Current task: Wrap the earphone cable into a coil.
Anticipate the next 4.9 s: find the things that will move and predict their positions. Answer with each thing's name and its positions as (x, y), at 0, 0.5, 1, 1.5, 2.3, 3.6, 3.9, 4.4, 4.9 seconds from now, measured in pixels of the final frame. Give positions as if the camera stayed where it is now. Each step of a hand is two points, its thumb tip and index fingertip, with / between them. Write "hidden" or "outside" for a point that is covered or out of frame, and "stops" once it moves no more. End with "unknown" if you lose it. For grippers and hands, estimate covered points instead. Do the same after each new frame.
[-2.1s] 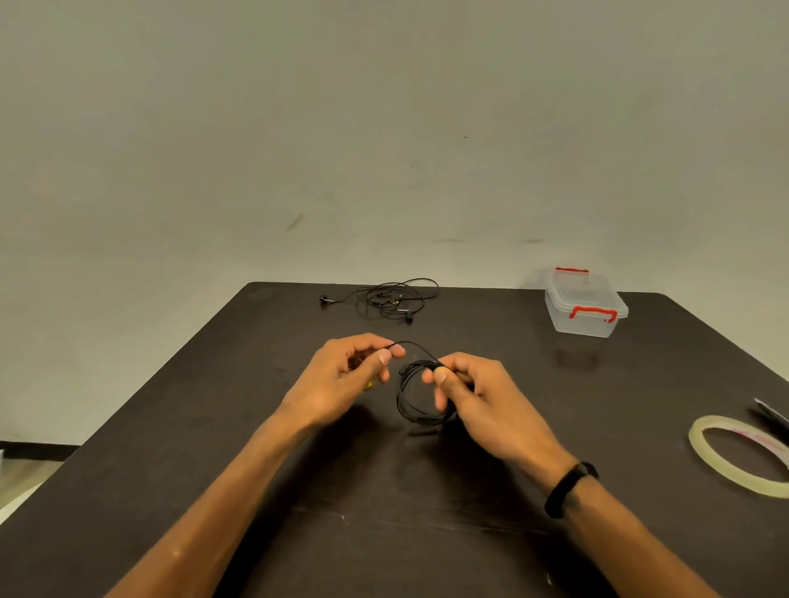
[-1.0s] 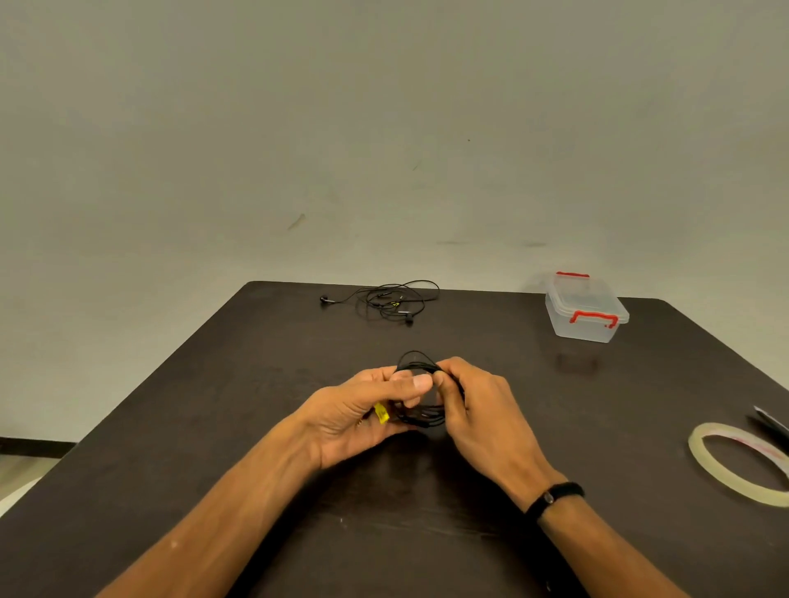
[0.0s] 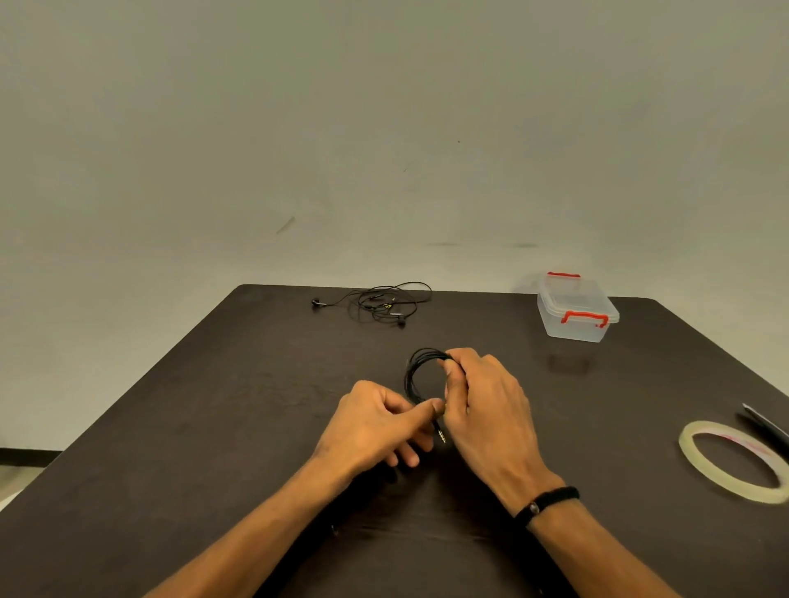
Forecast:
left hand: (440, 398)/(433, 432) (384, 377)/(366, 386) (419, 384)/(419, 381) (419, 380)/(427, 373) (428, 368)/(434, 387) (424, 380)/(421, 421) (413, 376)/(417, 400) (429, 406)/(435, 406) (408, 378)/(421, 379)
right hand: (451, 364)/(445, 363) (461, 358)/(442, 366) (455, 360)/(437, 364) (446, 369)/(431, 373) (453, 367)/(436, 372) (450, 360)/(441, 354) (445, 364)/(438, 358) (464, 356)/(451, 343) (444, 376)/(436, 375)

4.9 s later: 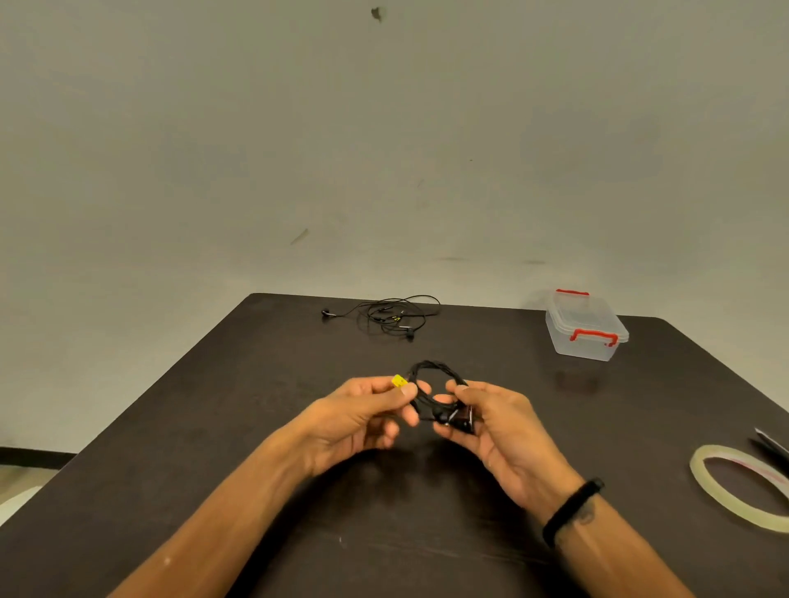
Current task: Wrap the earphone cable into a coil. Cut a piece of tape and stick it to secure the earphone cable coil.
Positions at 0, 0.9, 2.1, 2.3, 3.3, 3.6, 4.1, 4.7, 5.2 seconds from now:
black earphones with yellow tag: (438, 395) (412, 396) (404, 423) (392, 433) (270, 449) (277, 469) stops
left hand: (418, 392)/(430, 393) (393, 367)/(397, 381) (404, 388)/(398, 416) (388, 405)/(373, 429) (251, 427)/(250, 458) (255, 436)/(253, 451) (226, 370)/(248, 404) (604, 460)/(580, 486) (725, 514)/(659, 441)
right hand: (453, 391)/(445, 389) (434, 394)/(443, 374) (429, 427)/(435, 403) (420, 432)/(428, 413) (292, 484)/(285, 487) (317, 476)/(324, 500) (375, 451)/(379, 472) (618, 491)/(622, 522) (722, 500)/(713, 490)

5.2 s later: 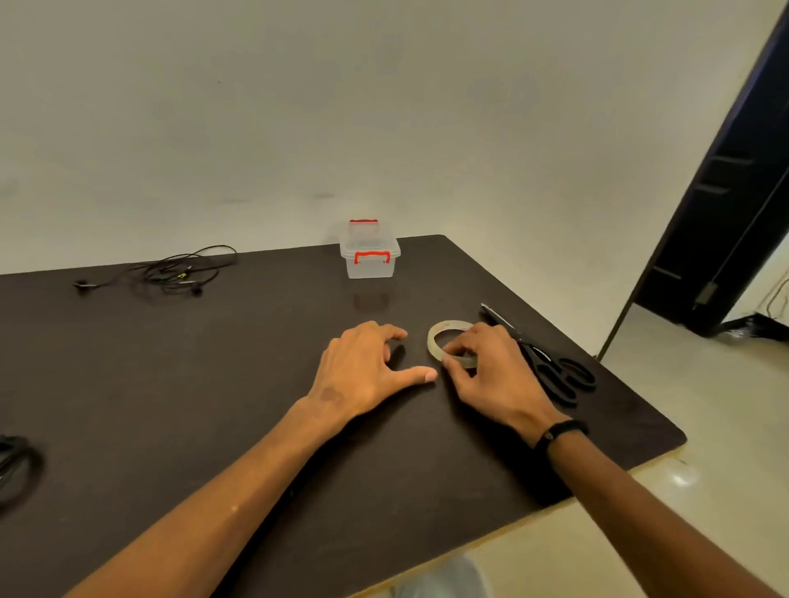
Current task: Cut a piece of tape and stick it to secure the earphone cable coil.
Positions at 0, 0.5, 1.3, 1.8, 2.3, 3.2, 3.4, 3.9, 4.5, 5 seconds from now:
roll of clear tape: (455, 343) (306, 306) (308, 317) (330, 318) (317, 330) stops
black scissors: (540, 358) (540, 358) (540, 358) (540, 358) (540, 358) (480, 369) (379, 363) (316, 334) (279, 350) (298, 380)
left hand: (437, 370)/(406, 330) (279, 321)/(251, 290) (271, 325)/(276, 325) (273, 327)/(281, 330) (283, 336)/(280, 331) (275, 335)/(277, 334) (273, 336)/(274, 335) (277, 339)/(270, 341) (276, 340)/(271, 341) (240, 321)/(239, 315)
right hand: (444, 362)/(442, 357) (299, 321)/(302, 314) (301, 333)/(305, 329) (309, 326)/(315, 317) (390, 329)/(405, 315) (479, 387)/(473, 365) (360, 393)/(378, 388) (328, 284)/(327, 350) (301, 327)/(310, 354) (325, 397)/(338, 379)

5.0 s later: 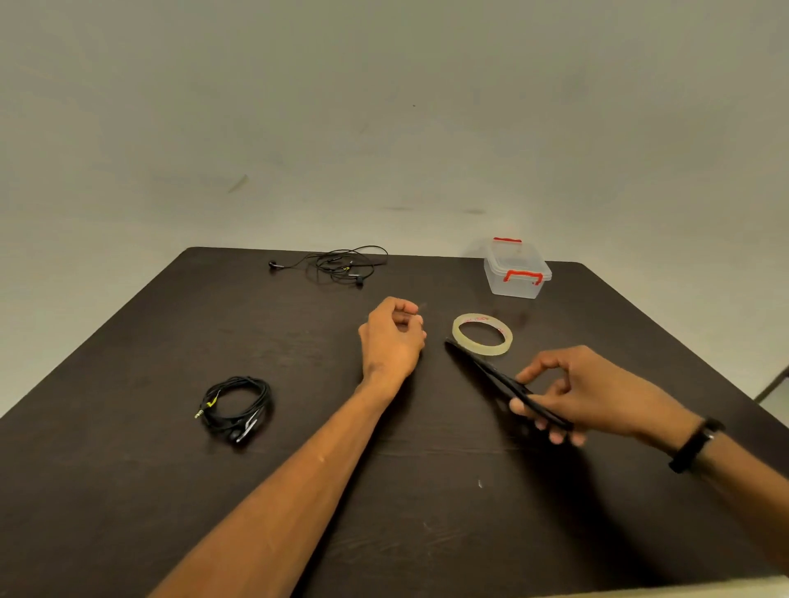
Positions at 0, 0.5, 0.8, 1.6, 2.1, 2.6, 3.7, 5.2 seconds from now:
black earphones with yellow tag: (235, 407) (235, 407) (235, 407) (235, 407) (235, 407) (240, 407) (332, 346) (338, 353)
small piece of clear tape: (422, 307) (439, 304) (424, 297) (395, 312) (372, 326) (298, 342) (344, 303) (349, 323)
left hand: (414, 318)/(414, 312) (434, 331)/(438, 300) (411, 314)/(418, 305) (382, 318)/(392, 319) (234, 332)/(249, 323) (244, 383)/(238, 380) (339, 314)/(339, 327) (343, 314)/(344, 320)
right hand: (509, 403)/(514, 389) (550, 418)/(532, 396) (458, 321)/(455, 312) (403, 310)/(417, 286) (386, 319)/(402, 293) (299, 365)/(333, 308) (342, 328)/(381, 263) (347, 331)/(373, 295)

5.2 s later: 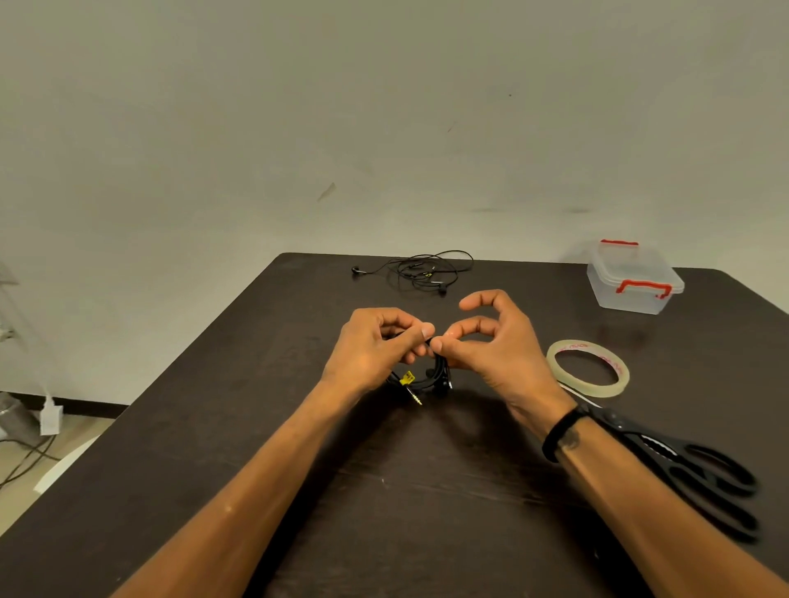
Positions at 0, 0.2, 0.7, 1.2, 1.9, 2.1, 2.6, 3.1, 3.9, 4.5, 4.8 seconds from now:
black earphones with yellow tag: (422, 370) (423, 370) (424, 371) (423, 364) (429, 359) (424, 351) (423, 351) (429, 359) (429, 355) (429, 369) (428, 370)
left hand: (428, 327)/(428, 334) (427, 329)/(427, 336) (435, 360)/(435, 342) (432, 347)/(434, 332) (436, 341)/(439, 329) (430, 333)/(432, 321) (430, 325)/(430, 314) (429, 336)/(439, 319) (428, 340)/(430, 319) (433, 347)/(441, 335) (423, 335)/(428, 333)
right hand: (432, 346)/(461, 308) (432, 346)/(463, 307) (433, 347)/(462, 308) (438, 339)/(463, 302) (449, 323)/(474, 295) (447, 321)/(464, 299) (433, 333)/(432, 324) (438, 343)/(434, 346) (446, 343)/(445, 335) (446, 352)/(441, 344) (441, 351)/(438, 339)

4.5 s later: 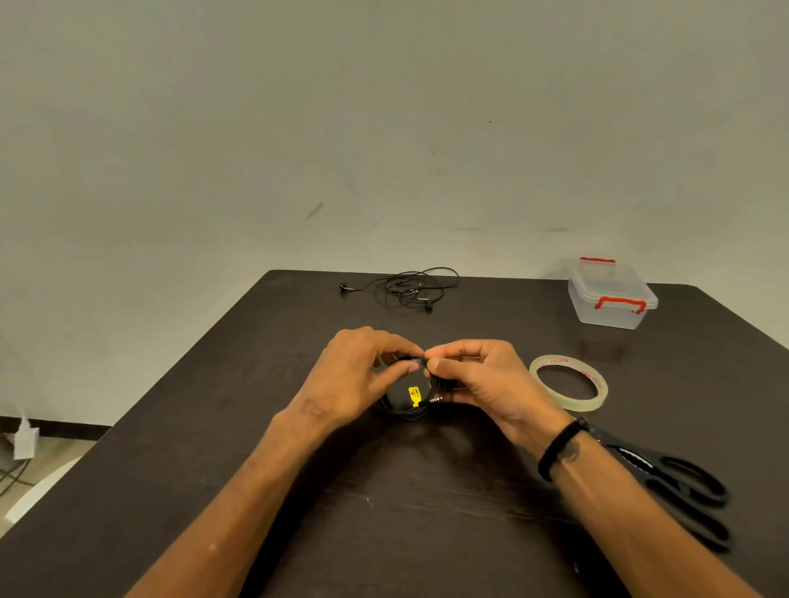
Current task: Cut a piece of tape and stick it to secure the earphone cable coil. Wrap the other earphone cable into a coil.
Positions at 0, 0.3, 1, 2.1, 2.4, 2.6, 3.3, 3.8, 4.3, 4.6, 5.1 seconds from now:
black earphones with yellow tag: (413, 386) (413, 387) (403, 377) (281, 374) stops
black earphones with yellow tag: (409, 287) (409, 287) (409, 287) (409, 287) (409, 287) (409, 287) (409, 287) (414, 330) (424, 352) (429, 355) (428, 361)
left hand: (418, 365)/(425, 352) (408, 352)/(413, 350) (389, 362)/(385, 363) (478, 401)/(477, 395) (498, 416)/(493, 407) (469, 374)/(466, 372) (371, 305)/(365, 289) (385, 310)/(380, 311) (416, 307)/(421, 300) (374, 276)/(388, 289) (343, 277)/(337, 265)
right hand: (430, 369)/(426, 361) (425, 368)/(423, 356) (426, 366)/(432, 364) (552, 426)/(575, 396) (559, 424)/(589, 388) (480, 398)/(486, 386) (404, 312)/(407, 307) (438, 345)/(443, 353) (441, 336)/(450, 290) (462, 321)/(458, 317) (490, 350)/(477, 314)

